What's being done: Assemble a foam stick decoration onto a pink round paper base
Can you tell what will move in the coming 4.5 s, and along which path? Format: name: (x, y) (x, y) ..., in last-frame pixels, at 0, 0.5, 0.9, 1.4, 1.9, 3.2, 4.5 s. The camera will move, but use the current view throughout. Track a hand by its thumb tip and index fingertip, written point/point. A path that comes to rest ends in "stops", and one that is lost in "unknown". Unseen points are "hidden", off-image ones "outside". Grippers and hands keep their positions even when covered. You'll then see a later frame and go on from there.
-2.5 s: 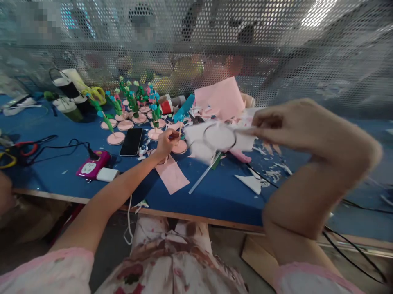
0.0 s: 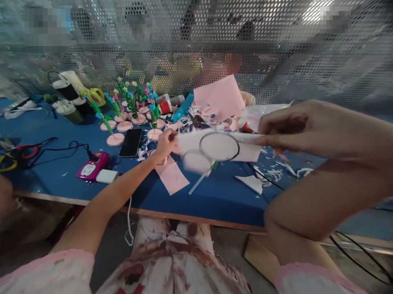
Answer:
white paper sheet with two black circles: (215, 149) (208, 156) (224, 134) (209, 152) (208, 157) (229, 129) (213, 159)
right hand: (245, 127)/(269, 136) (239, 130)/(263, 137) (236, 127)/(265, 134) (231, 129)/(260, 135) (240, 131)/(263, 138) (247, 130)/(271, 137) (244, 131)/(270, 138)

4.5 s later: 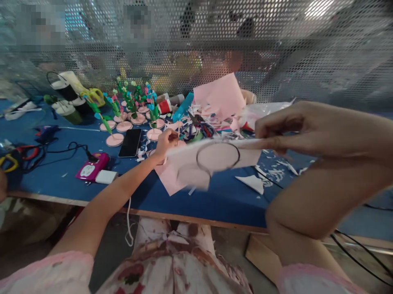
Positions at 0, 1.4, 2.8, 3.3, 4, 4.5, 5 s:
white paper sheet with two black circles: (212, 159) (231, 131) (234, 111) (192, 135) stops
blue star stick on pink round base: (179, 135) (179, 138) (180, 137) (182, 136) (182, 133) (178, 128) (181, 101)
left hand: (177, 138)/(175, 138) (177, 138)/(176, 138) (181, 137)/(177, 138) (185, 138)/(184, 138) (187, 137)/(184, 136) (183, 132)/(181, 131) (187, 111)/(183, 109)
right hand: (244, 130)/(271, 138) (252, 125)/(275, 133) (257, 100)/(269, 108) (214, 110)/(224, 106) (199, 130)/(193, 148) (203, 133)/(180, 145) (197, 133)/(174, 145)

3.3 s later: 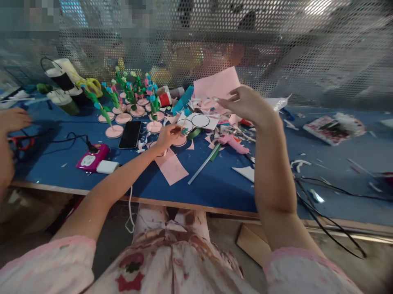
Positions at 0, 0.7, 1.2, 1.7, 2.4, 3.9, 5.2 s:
blue star stick on pink round base: (182, 129) (183, 126) (179, 120) (183, 92) (190, 80) (188, 87) (190, 92)
left hand: (185, 130)/(184, 131) (187, 130)/(184, 128) (184, 124)/(181, 123) (189, 103)/(185, 101) (197, 88)/(192, 88) (198, 89)/(195, 88) (200, 97)/(192, 92)
right hand: (214, 103)/(223, 99) (199, 123)/(193, 141) (202, 126)/(179, 137) (197, 125)/(174, 137) unknown

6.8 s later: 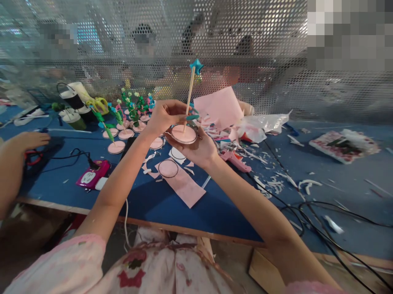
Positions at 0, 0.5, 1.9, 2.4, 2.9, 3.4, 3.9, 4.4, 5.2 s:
blue star stick on pink round base: (187, 109) (189, 99) (189, 98) (189, 99) (189, 97) (189, 97) (187, 102) (181, 109) (168, 133)
left hand: (195, 118)/(190, 112) (197, 113)/(192, 103) (198, 111)/(193, 106) (199, 114)/(192, 108) (199, 110)/(193, 106) (198, 110)/(192, 106) (198, 119)/(189, 112) (190, 119)/(183, 112) (174, 136)/(168, 133)
right hand: (197, 125)/(176, 122) (199, 121)/(183, 115) (200, 120)/(184, 116) (199, 118)/(178, 118) (201, 121)/(179, 117) (199, 119)/(178, 118) (199, 119)/(177, 119) (190, 130)/(184, 131) (186, 160)/(186, 144)

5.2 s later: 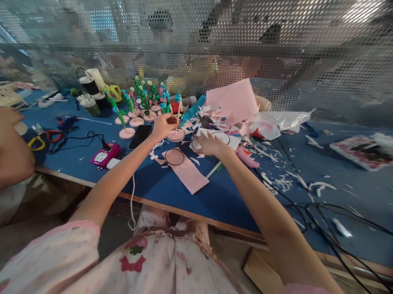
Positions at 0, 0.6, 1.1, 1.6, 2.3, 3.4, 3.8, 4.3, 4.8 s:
blue star stick on pink round base: (177, 122) (179, 128) (177, 130) (178, 130) stops
left hand: (183, 125)/(178, 122) (183, 131)/(178, 131) (180, 131)/(175, 131) (181, 132)/(176, 132) (182, 132)/(176, 132) (181, 130)/(180, 129) (182, 130)/(180, 124) stops

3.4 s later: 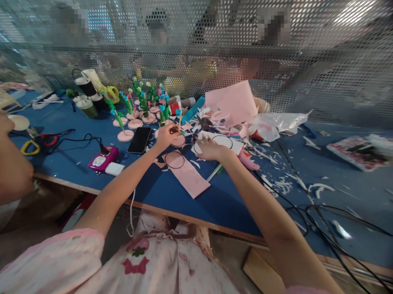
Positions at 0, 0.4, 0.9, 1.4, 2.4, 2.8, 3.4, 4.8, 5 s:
left hand: (181, 133)/(179, 132) (181, 132)/(179, 127) (182, 131)/(178, 125) (181, 130)/(177, 124) (182, 131)/(181, 132) (181, 131)/(181, 133) (181, 132)/(180, 133) (178, 138)/(179, 132) (175, 144)/(175, 131)
right hand: (196, 156)/(197, 138) (196, 156)/(197, 138) (196, 156)/(197, 139) (196, 156)/(197, 139) (196, 156)/(197, 139) (187, 132)/(189, 123) (174, 122)/(175, 123) stops

